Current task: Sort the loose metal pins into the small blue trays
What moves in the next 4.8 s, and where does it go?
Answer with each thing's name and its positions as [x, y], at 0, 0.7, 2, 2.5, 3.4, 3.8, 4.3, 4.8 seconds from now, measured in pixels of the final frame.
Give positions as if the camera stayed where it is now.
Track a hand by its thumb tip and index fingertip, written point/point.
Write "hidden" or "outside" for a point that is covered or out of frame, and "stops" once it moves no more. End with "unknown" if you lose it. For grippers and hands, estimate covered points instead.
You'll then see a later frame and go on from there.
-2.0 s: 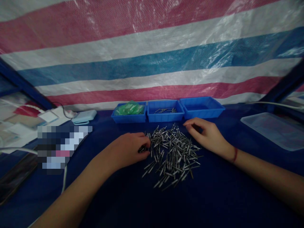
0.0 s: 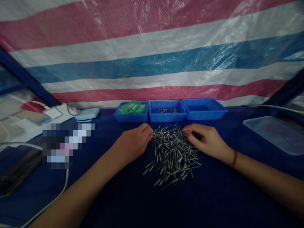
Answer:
left hand: [151, 136]/[151, 138] [177, 150]/[177, 152] [174, 147]/[175, 145] [178, 151]/[179, 148] [145, 151]/[142, 125] [151, 159]/[145, 130] [173, 165]/[168, 128] [160, 136]/[162, 132]
right hand: [187, 133]/[182, 133] [180, 149]/[179, 150] [181, 150]/[174, 145] [179, 152]/[173, 151] [181, 119]/[178, 121] [181, 134]/[176, 130] [181, 135]/[176, 133] [190, 131]/[183, 132]

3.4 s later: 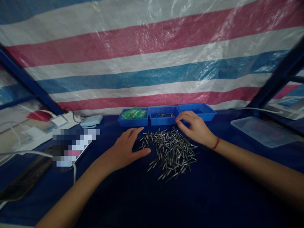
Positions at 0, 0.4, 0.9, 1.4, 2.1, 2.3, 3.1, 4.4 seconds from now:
left hand: [149, 150]/[144, 128] [154, 158]/[147, 132] [173, 161]/[167, 130] [160, 136]/[162, 133] [160, 140]/[163, 137] [160, 141]/[164, 138] [160, 140]/[165, 139] [182, 138]/[182, 141]
right hand: [177, 121]/[175, 123] [178, 134]/[174, 131] [178, 135]/[174, 134] [186, 131]/[180, 132] [185, 138]/[181, 138] [184, 139]/[179, 136] [184, 138]/[182, 141] [186, 128]/[182, 132]

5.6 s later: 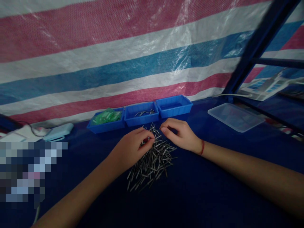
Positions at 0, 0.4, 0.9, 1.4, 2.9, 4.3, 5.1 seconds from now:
left hand: [153, 141]/[155, 142] [151, 150]/[154, 151] [151, 149]/[152, 149] [152, 151]/[153, 150] [151, 151]/[152, 148] [152, 132]/[154, 133] [151, 131]/[151, 132]
right hand: [161, 129]/[162, 134] [155, 144]/[162, 151] [155, 146]/[155, 148] [154, 149]/[153, 149] [155, 149]/[150, 149] [162, 127]/[158, 123] [163, 128]/[158, 124]

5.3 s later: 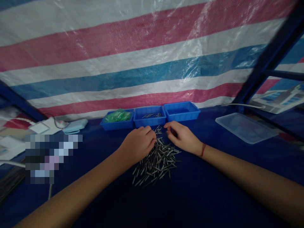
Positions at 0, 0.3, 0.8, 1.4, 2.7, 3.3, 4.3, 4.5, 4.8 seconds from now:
metal pin: hidden [158, 141] [157, 144] [158, 143] [154, 113] hidden hidden hidden hidden
left hand: [155, 139]/[154, 141] [155, 143]/[157, 146] [157, 149]/[159, 151] [155, 148]/[155, 148] [157, 154]/[158, 148] [171, 191]/[167, 187] [169, 181]/[165, 183] [170, 183]/[167, 184] [158, 157]/[161, 152]
right hand: [169, 133]/[164, 129] [164, 143]/[161, 139] [158, 146]/[157, 147] [160, 145]/[158, 143] [159, 113]/[157, 114] [165, 131]/[163, 132] [161, 136]/[160, 135] [161, 134]/[161, 137] [164, 133]/[162, 135]

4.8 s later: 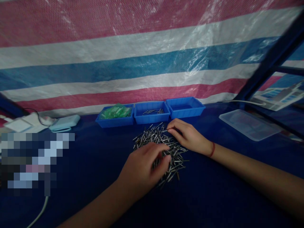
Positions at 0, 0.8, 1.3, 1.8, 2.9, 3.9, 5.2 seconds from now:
metal pin: [166, 130] [164, 143] [164, 145] [163, 144] hidden hidden hidden
left hand: [167, 158]/[169, 153] [162, 148]/[164, 147] [162, 148]/[163, 147] [159, 147]/[160, 147] [161, 154]/[163, 158] [156, 147]/[158, 153] [154, 145]/[154, 149]
right hand: [170, 131]/[168, 133] [167, 145]/[164, 144] [169, 147]/[166, 145] [168, 147]/[163, 145] [171, 125]/[168, 127] [169, 137]/[163, 135] [173, 139]/[171, 139]

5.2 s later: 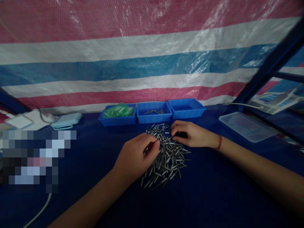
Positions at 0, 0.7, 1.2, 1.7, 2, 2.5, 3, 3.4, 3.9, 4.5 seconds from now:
metal pin: hidden [179, 140] [174, 149] [174, 150] [173, 152] [173, 151] hidden hidden hidden hidden
left hand: [157, 143]/[157, 147] [164, 149]/[164, 140] [170, 151]/[171, 152] [170, 153]/[171, 150] [170, 154]/[172, 151] [170, 155]/[171, 149] [164, 153]/[164, 136] [166, 156]/[168, 149] [166, 155]/[169, 152] [167, 157]/[169, 156]
right hand: [174, 139]/[173, 139] [181, 141]/[179, 137] [176, 154]/[173, 148] [178, 152]/[174, 149] [177, 153]/[172, 151] [176, 152]/[171, 154] [168, 110]/[165, 108] [183, 130]/[181, 132] [185, 149]/[184, 148] [181, 146]/[179, 144]

